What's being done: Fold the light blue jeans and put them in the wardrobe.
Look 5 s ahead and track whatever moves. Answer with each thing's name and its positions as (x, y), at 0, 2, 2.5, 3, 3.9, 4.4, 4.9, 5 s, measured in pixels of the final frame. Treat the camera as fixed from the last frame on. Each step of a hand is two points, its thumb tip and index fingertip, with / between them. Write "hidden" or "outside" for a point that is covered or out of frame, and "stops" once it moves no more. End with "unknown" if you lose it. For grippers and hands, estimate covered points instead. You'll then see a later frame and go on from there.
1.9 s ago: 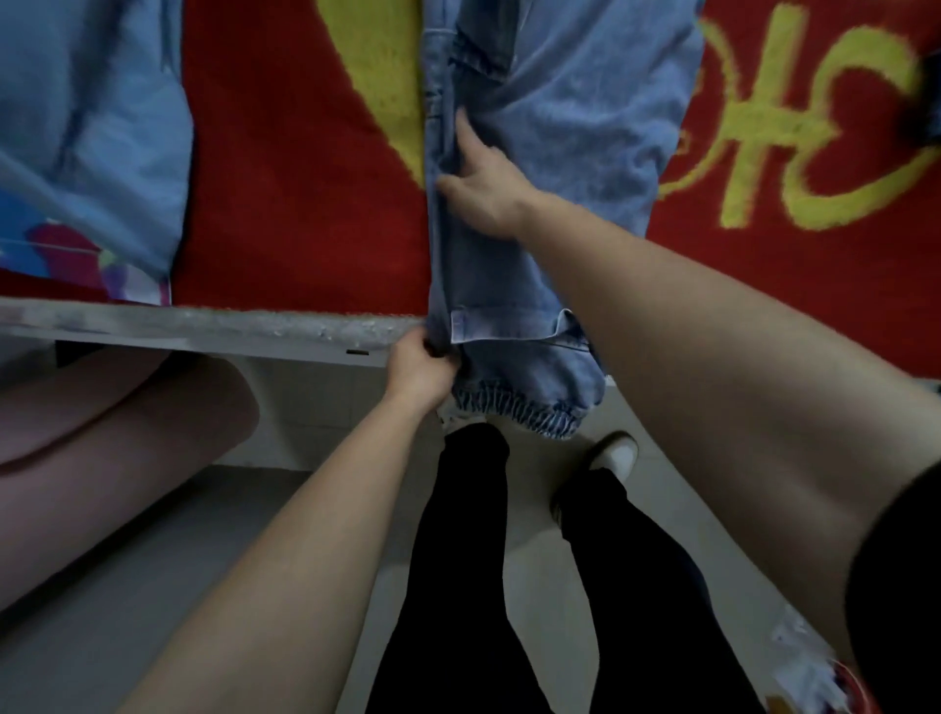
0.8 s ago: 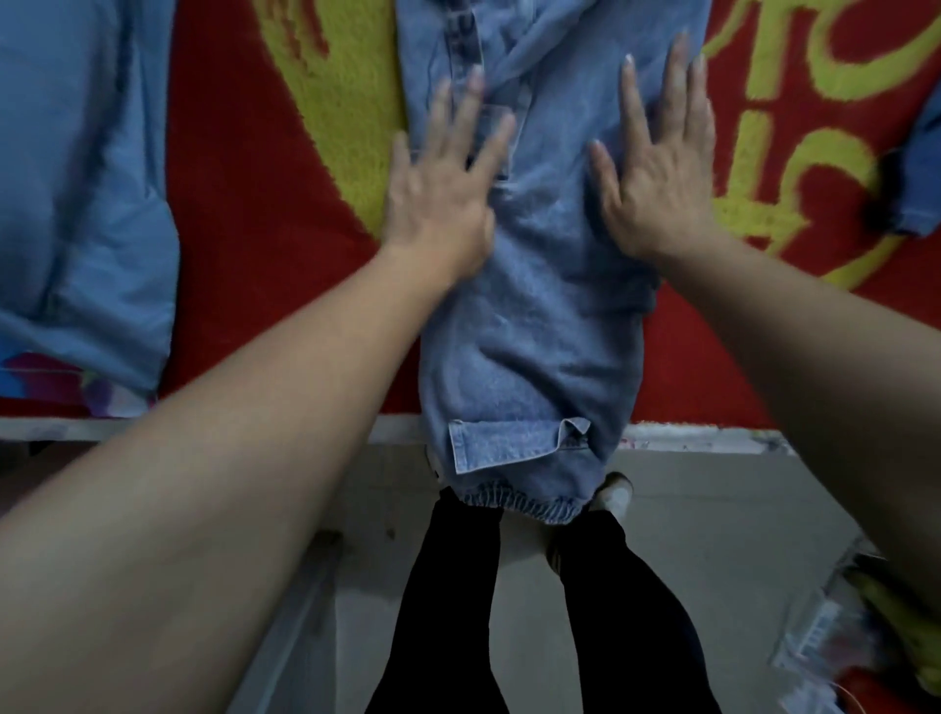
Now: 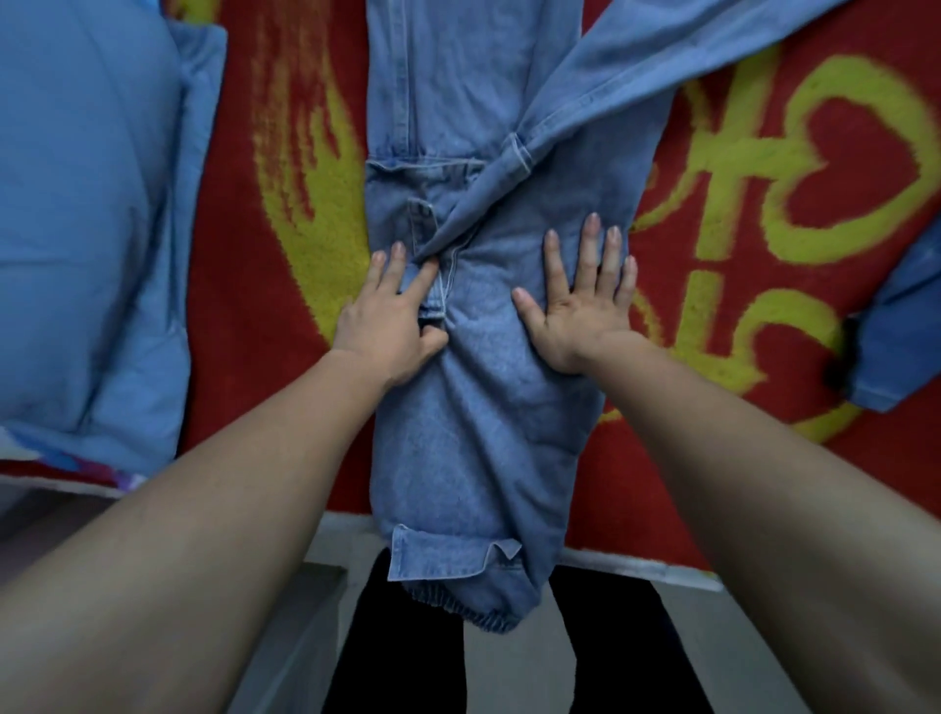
light blue jeans: (493, 250) (472, 186) (473, 205) (484, 248) (480, 381) (485, 479) (489, 496) (484, 501)
left hand: (439, 325)/(425, 252) (364, 149)/(362, 173) (319, 164)/(354, 230) (400, 399)/(385, 418) (424, 554)/(430, 555) (430, 625)/(429, 599) (435, 669)/(428, 658) (424, 669)/(425, 659)
right hand: (515, 290)/(553, 233) outside (490, 103)/(540, 42) (495, 390)/(523, 340) (522, 541)/(545, 543) (530, 631)/(516, 608) (521, 649)/(528, 638) (519, 659)/(522, 652)

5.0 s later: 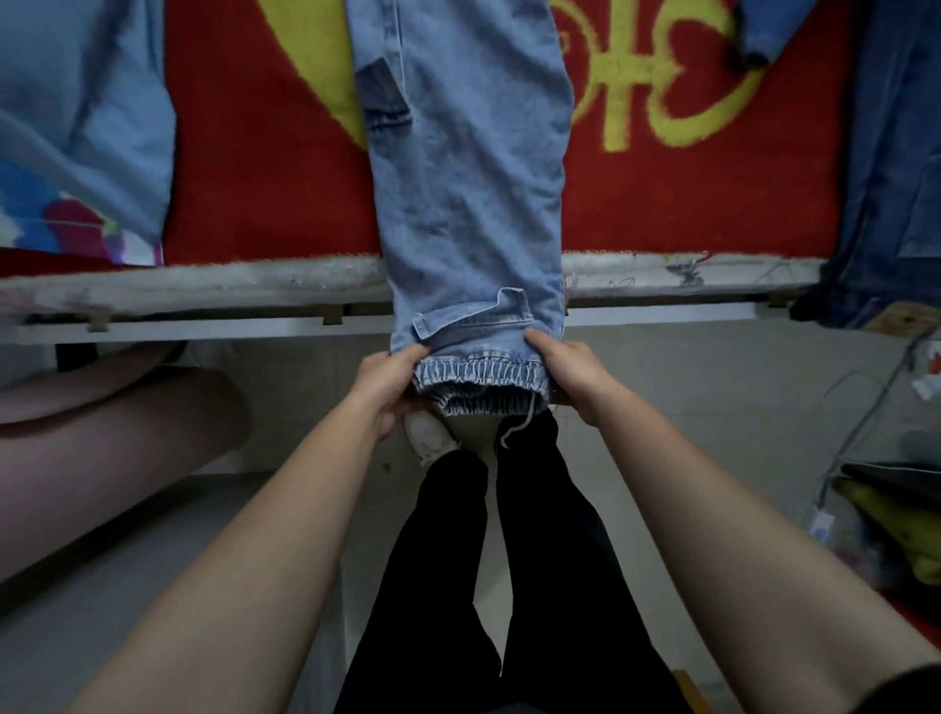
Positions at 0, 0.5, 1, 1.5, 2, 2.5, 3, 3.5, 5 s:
light blue jeans: (470, 162) (455, 85) (454, 51) (455, 34) (457, 52) (457, 47) outside outside outside
left hand: (436, 352)/(436, 356) (403, 167)/(383, 163) (389, 96)/(380, 136) (425, 109)/(393, 63) (443, 171)/(421, 121) (409, 234)/(424, 160) (405, 122)/(427, 88) outside outside
right hand: (520, 331)/(522, 352) (541, 136)/(539, 149) (533, 91)/(544, 116) (518, 127)/(538, 75) (491, 192)/(501, 130) (533, 230)/(514, 160) (580, 156)/(555, 120) outside outside

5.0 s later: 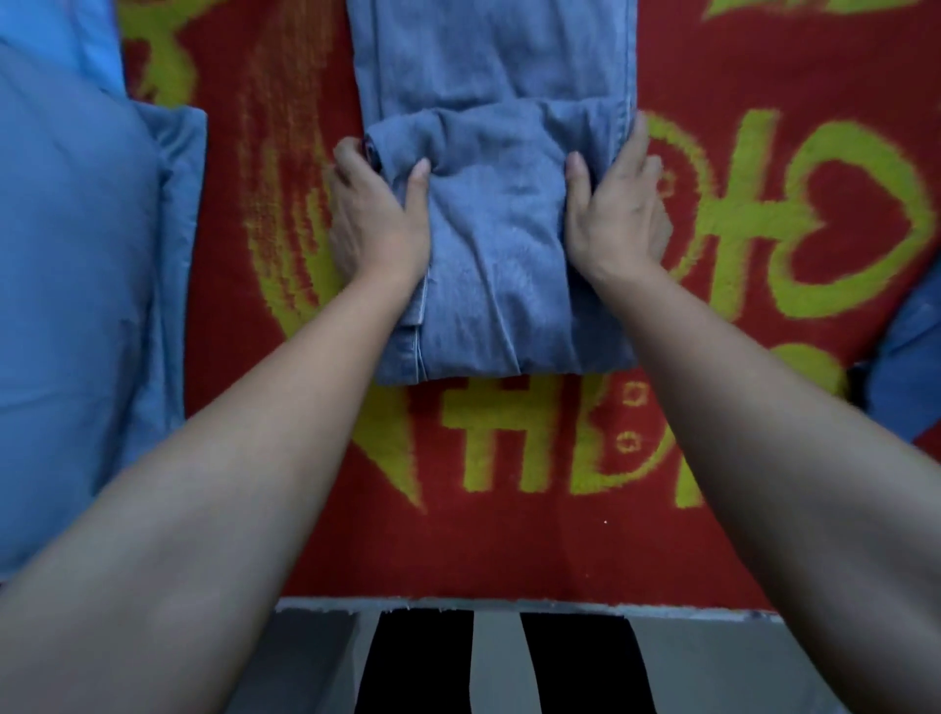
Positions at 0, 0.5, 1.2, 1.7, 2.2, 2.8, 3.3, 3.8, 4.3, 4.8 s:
light blue jeans: (497, 199) (494, 175) (499, 184) (504, 202) (522, 349) (522, 417) (498, 328) (496, 320) stops
left hand: (416, 156)/(351, 141) (464, 209)/(435, 148) (467, 225)/(454, 180) (443, 354)/(466, 255) (441, 537)/(472, 426) (419, 441)/(406, 363) (451, 364)/(415, 294) (449, 311)/(421, 273) (457, 265)/(420, 199) (462, 304)/(370, 269)
right hand: (585, 151)/(652, 107) (508, 215)/(542, 152) (516, 231)/(550, 167) (566, 326)/(548, 259) (592, 542)/(559, 462) (621, 418)/(616, 358) (529, 388)/(556, 307) (542, 322)/(572, 257) (518, 277)/(591, 199) (540, 324)/(661, 252)

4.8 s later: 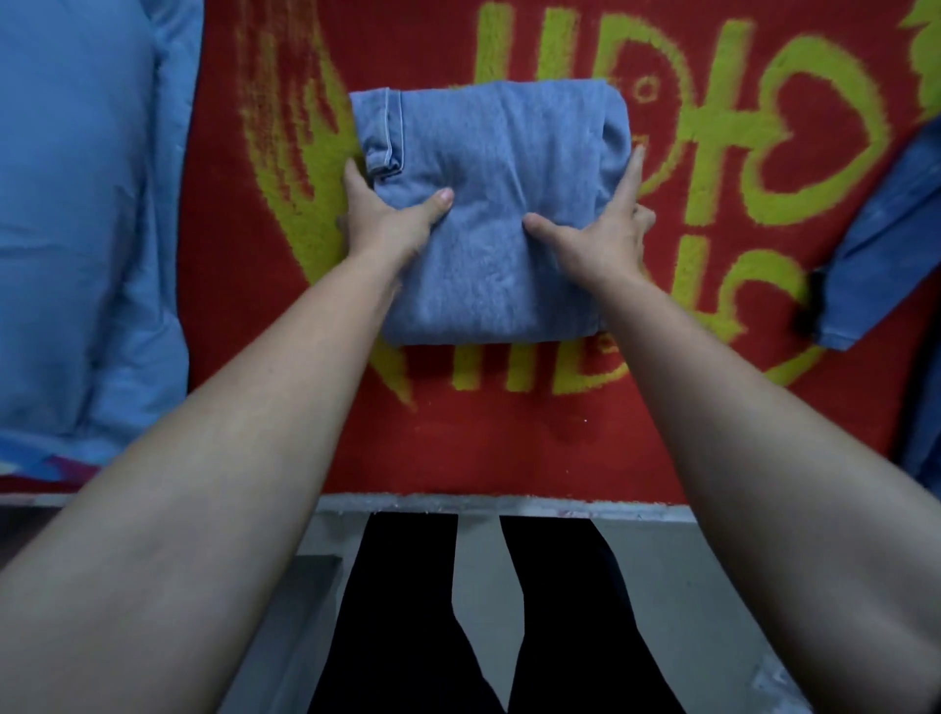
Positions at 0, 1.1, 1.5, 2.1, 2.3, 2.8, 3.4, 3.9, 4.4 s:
light blue jeans: (493, 213) (576, 271) hidden hidden hidden hidden hidden hidden hidden
right hand: (528, 214)/(642, 148) (724, 323)/outside unknown

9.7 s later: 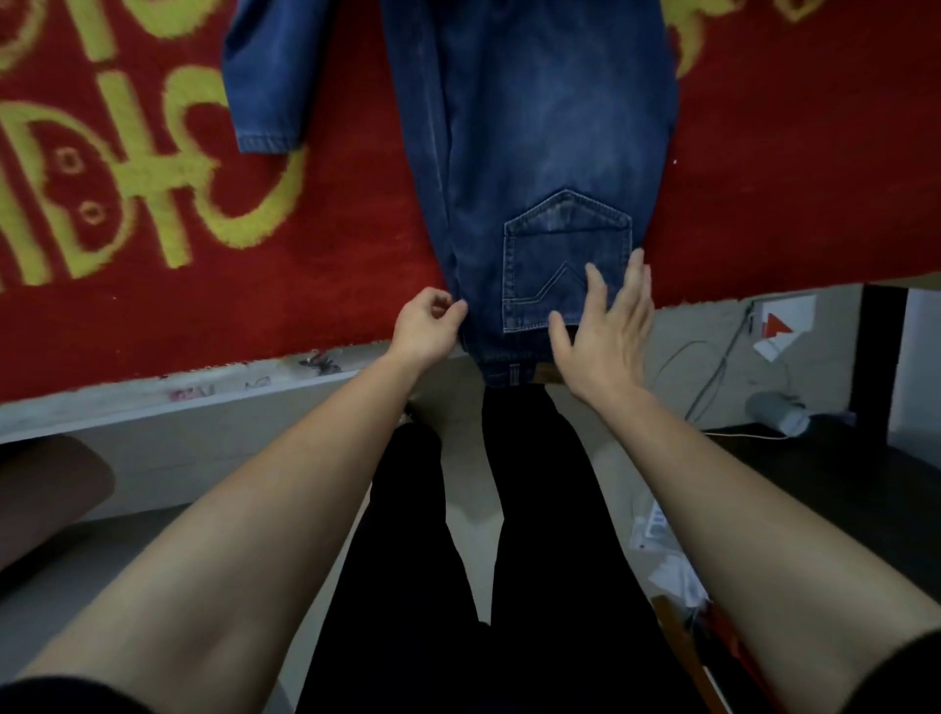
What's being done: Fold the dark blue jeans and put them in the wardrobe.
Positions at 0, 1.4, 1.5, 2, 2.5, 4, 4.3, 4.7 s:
dark blue jeans: (537, 155) (532, 170) (526, 155) (177, 60) hidden outside outside outside
left hand: (462, 301)/(456, 308) (468, 352)/(471, 341) (450, 343)/(455, 335) outside unknown
right hand: (558, 313)/(596, 271) (601, 257)/(575, 168) (557, 274)/(515, 228) outside unknown

